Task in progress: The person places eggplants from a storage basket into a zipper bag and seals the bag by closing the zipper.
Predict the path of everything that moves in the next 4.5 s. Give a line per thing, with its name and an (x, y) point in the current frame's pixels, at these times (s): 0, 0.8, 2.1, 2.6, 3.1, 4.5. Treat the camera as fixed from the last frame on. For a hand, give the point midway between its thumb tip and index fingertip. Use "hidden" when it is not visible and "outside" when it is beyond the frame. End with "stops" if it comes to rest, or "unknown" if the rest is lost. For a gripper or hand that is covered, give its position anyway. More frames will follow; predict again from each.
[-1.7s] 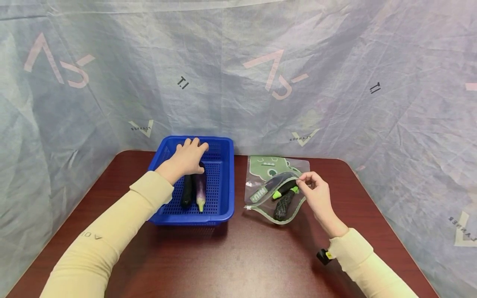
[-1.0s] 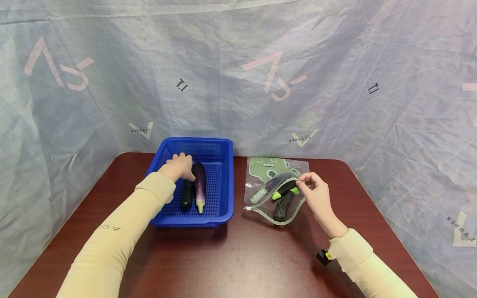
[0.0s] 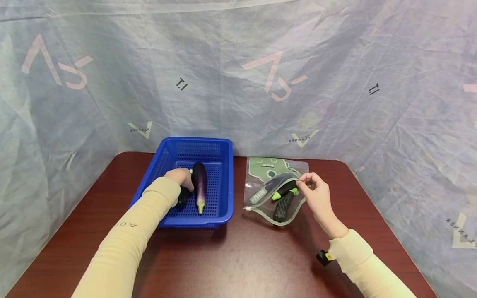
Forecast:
dark eggplant with green stem: (185, 189) (180, 186) (176, 183) (173, 180) (170, 177) (179, 167)
left hand: (189, 187) (183, 179) (180, 173) (177, 171) (176, 167) (189, 159)

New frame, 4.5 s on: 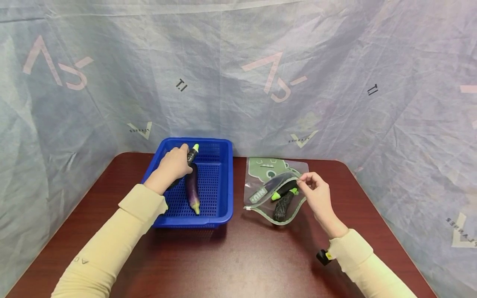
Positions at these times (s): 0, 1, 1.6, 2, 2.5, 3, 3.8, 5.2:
dark eggplant with green stem: (180, 168) (199, 167) (213, 174) (222, 179) (235, 187) (243, 194) (258, 207) (266, 218)
left hand: (189, 160) (211, 159) (225, 166) (234, 172) (247, 182) (254, 192) (271, 206) (282, 216)

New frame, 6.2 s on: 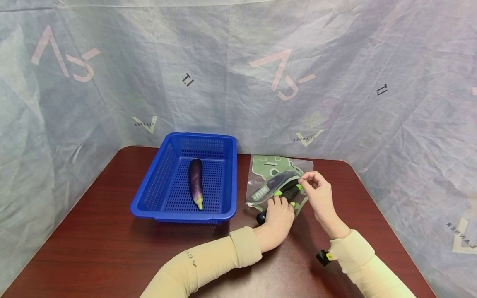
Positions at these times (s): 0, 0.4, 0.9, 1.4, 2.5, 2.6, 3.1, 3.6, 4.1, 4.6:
dark eggplant with green stem: (274, 212) (275, 211) (276, 212) (276, 214) (277, 215) (278, 215) (281, 212) (285, 208) (288, 205) (291, 201)
left hand: (289, 209) (289, 209) (290, 214) (281, 220) (274, 229) (275, 229) (279, 224) (285, 218) (290, 216) (292, 213)

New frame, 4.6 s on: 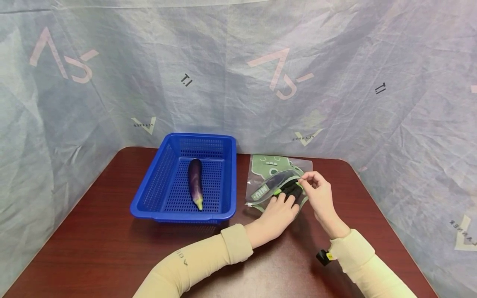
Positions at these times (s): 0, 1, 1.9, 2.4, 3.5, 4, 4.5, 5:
left hand: (292, 213) (296, 205) (292, 213) (292, 210) (252, 166) (227, 157) (209, 159) (199, 164)

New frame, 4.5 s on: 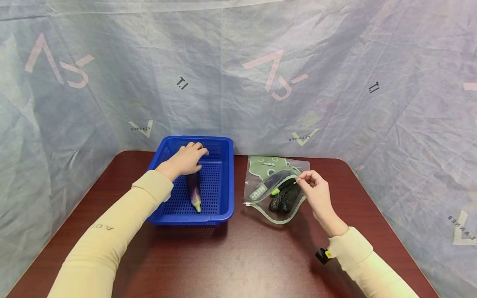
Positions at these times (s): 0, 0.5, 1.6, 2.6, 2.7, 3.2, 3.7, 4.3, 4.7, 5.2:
purple eggplant with pale neck: (194, 184) (194, 184) (197, 186) (196, 181) (196, 179) (197, 175) (196, 169) (199, 160) (205, 156) (213, 156)
left hand: (206, 161) (196, 165) (195, 178) (189, 180) (189, 179) (191, 177) (192, 170) (196, 163) (202, 159) (210, 159)

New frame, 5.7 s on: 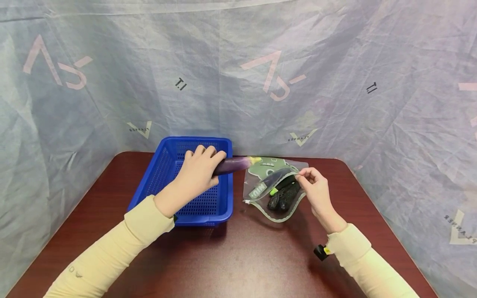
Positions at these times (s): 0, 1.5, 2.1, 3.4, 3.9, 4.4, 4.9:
purple eggplant with pale neck: (225, 166) (261, 201) (269, 209) (278, 211) (281, 211) (282, 209) (284, 208)
left hand: (222, 168) (264, 204) (275, 214) (284, 210) (284, 216) (288, 208) (289, 213)

